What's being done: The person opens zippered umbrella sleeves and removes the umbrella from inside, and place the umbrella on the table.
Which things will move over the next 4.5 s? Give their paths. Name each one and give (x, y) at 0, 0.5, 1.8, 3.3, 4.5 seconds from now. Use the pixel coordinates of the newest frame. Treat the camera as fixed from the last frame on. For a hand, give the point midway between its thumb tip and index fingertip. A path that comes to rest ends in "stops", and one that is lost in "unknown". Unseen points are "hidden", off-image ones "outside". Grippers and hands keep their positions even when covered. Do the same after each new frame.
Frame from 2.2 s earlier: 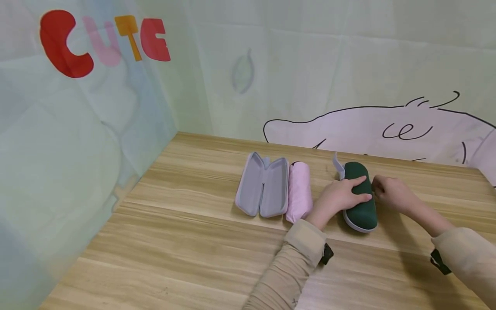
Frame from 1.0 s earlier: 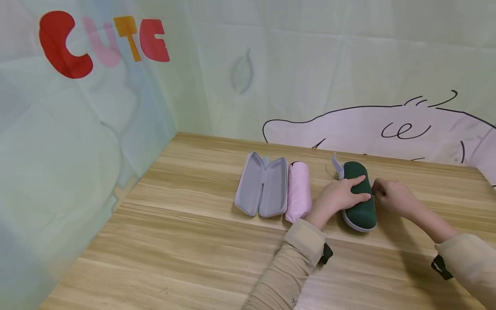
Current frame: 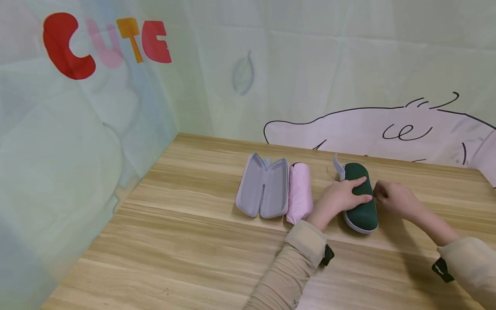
right hand: (364, 194) (364, 196) (365, 201) (368, 209) (369, 214)

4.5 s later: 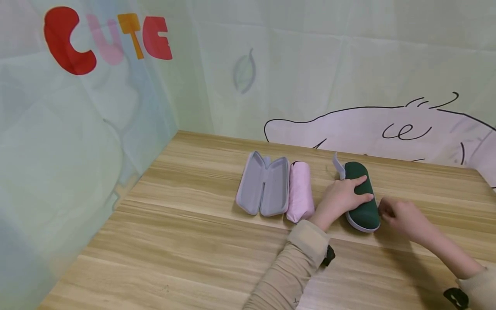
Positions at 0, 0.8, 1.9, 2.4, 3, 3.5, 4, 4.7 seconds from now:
right hand: (369, 213) (371, 218) (373, 224) (372, 226) (372, 229) (374, 231) (375, 234) (372, 237)

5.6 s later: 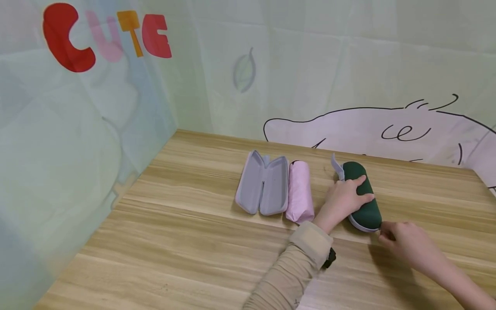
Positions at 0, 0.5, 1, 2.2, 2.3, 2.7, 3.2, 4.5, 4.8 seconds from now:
left hand: (359, 184) (359, 183) (359, 184) (356, 200) stops

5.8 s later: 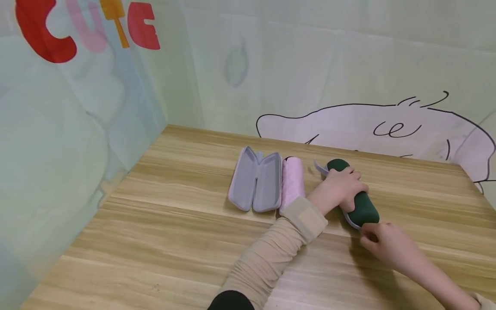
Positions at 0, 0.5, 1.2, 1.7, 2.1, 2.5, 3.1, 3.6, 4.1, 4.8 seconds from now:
right hand: (351, 239) (354, 241) (356, 244) (356, 244) (358, 243) (357, 243) (355, 243) (360, 243) (369, 244) (371, 243)

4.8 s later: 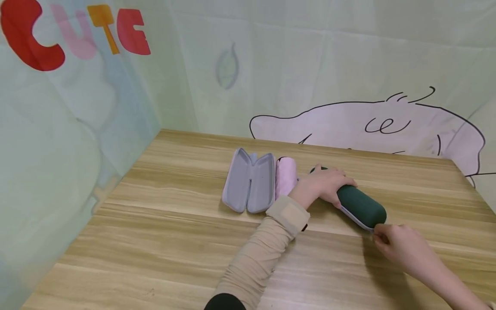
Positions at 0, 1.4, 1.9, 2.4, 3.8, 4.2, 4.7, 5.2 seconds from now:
right hand: (364, 240) (352, 236) (352, 235) (350, 234) (343, 226) (341, 224) (339, 223) (337, 222)

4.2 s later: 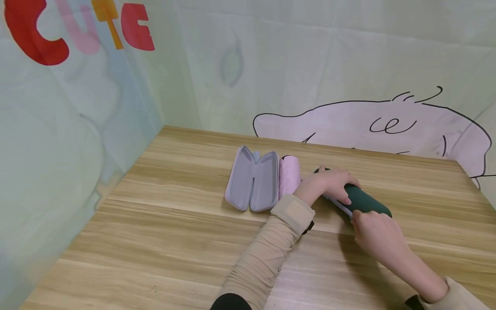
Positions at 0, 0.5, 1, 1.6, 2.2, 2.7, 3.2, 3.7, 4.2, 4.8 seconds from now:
right hand: (346, 224) (344, 222) (342, 221) (340, 219) (332, 204) (333, 210) (333, 216) (338, 218) (350, 205) (355, 195)

